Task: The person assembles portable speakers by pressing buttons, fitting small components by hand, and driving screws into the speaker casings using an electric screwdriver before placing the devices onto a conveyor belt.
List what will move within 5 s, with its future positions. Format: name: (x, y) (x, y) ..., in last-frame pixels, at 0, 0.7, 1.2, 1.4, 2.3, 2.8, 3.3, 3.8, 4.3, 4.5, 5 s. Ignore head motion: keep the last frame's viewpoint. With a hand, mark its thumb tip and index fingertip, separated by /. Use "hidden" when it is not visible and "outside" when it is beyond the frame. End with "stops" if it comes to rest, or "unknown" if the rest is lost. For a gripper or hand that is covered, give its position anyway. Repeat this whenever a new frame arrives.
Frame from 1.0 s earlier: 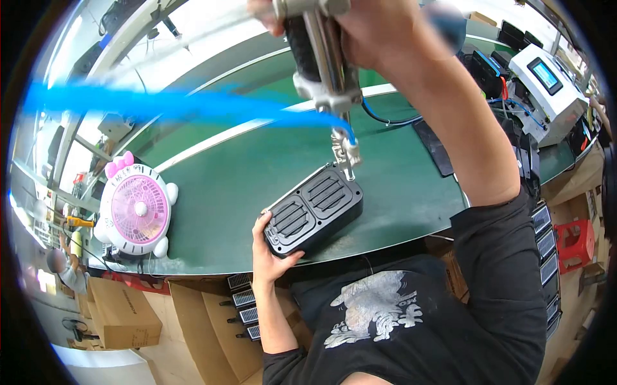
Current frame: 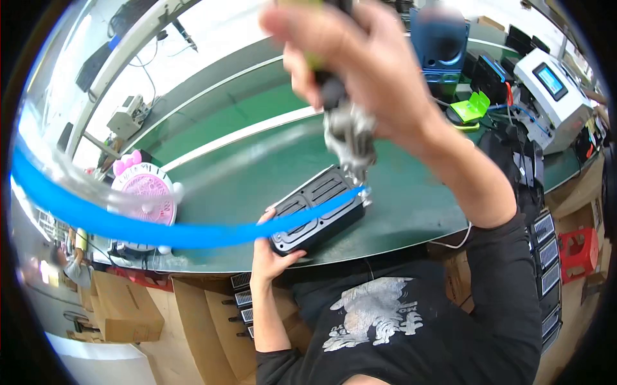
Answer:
black portable speaker: (314, 212) (333, 198) (333, 198) (333, 198) (326, 206) (356, 184) (353, 186) (350, 188) (349, 186) (352, 188) (358, 184)
electric screwdriver with blue hose: (334, 91) (263, 99) (274, 89) (286, 92) (294, 118) (227, 95) (232, 103) (255, 93) (236, 137) (243, 127) (246, 118)
left hand: (306, 250)/(272, 204) (321, 241)/(290, 194) (321, 241)/(290, 192) (321, 240)/(290, 193) (322, 238)/(287, 191) (346, 224)/(308, 175) (345, 227)/(309, 177) (344, 225)/(309, 177) (344, 226)/(307, 178) (346, 228)/(315, 182) (344, 226)/(310, 178)
right hand: (261, 26)/(277, 45) (208, 33)/(237, 62) outside/(224, 34) outside/(223, 18) (227, 113)/(243, 111) (139, 19)/(191, 57) (154, 17)/(200, 36) outside/(237, 18) (202, 85)/(226, 100) (200, 93)/(228, 108) (123, 32)/(185, 62)

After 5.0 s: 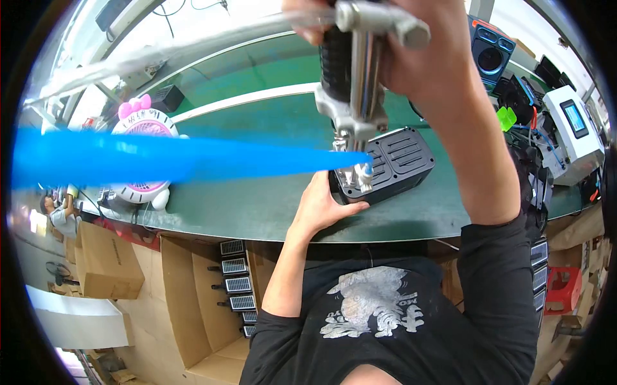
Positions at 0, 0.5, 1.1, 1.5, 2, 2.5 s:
black portable speaker: (384, 167) (388, 171) (376, 170) (355, 175) (325, 171) (319, 180)
electric screwdriver with blue hose: (349, 53) (347, 92) (366, 45) (398, 15) (383, 3) (383, 3)
left hand: (362, 208)/(335, 153) (365, 205)/(337, 154) (361, 207)/(337, 157) (319, 210)/(311, 130) (311, 214)/(310, 100) (341, 215)/(266, 151)

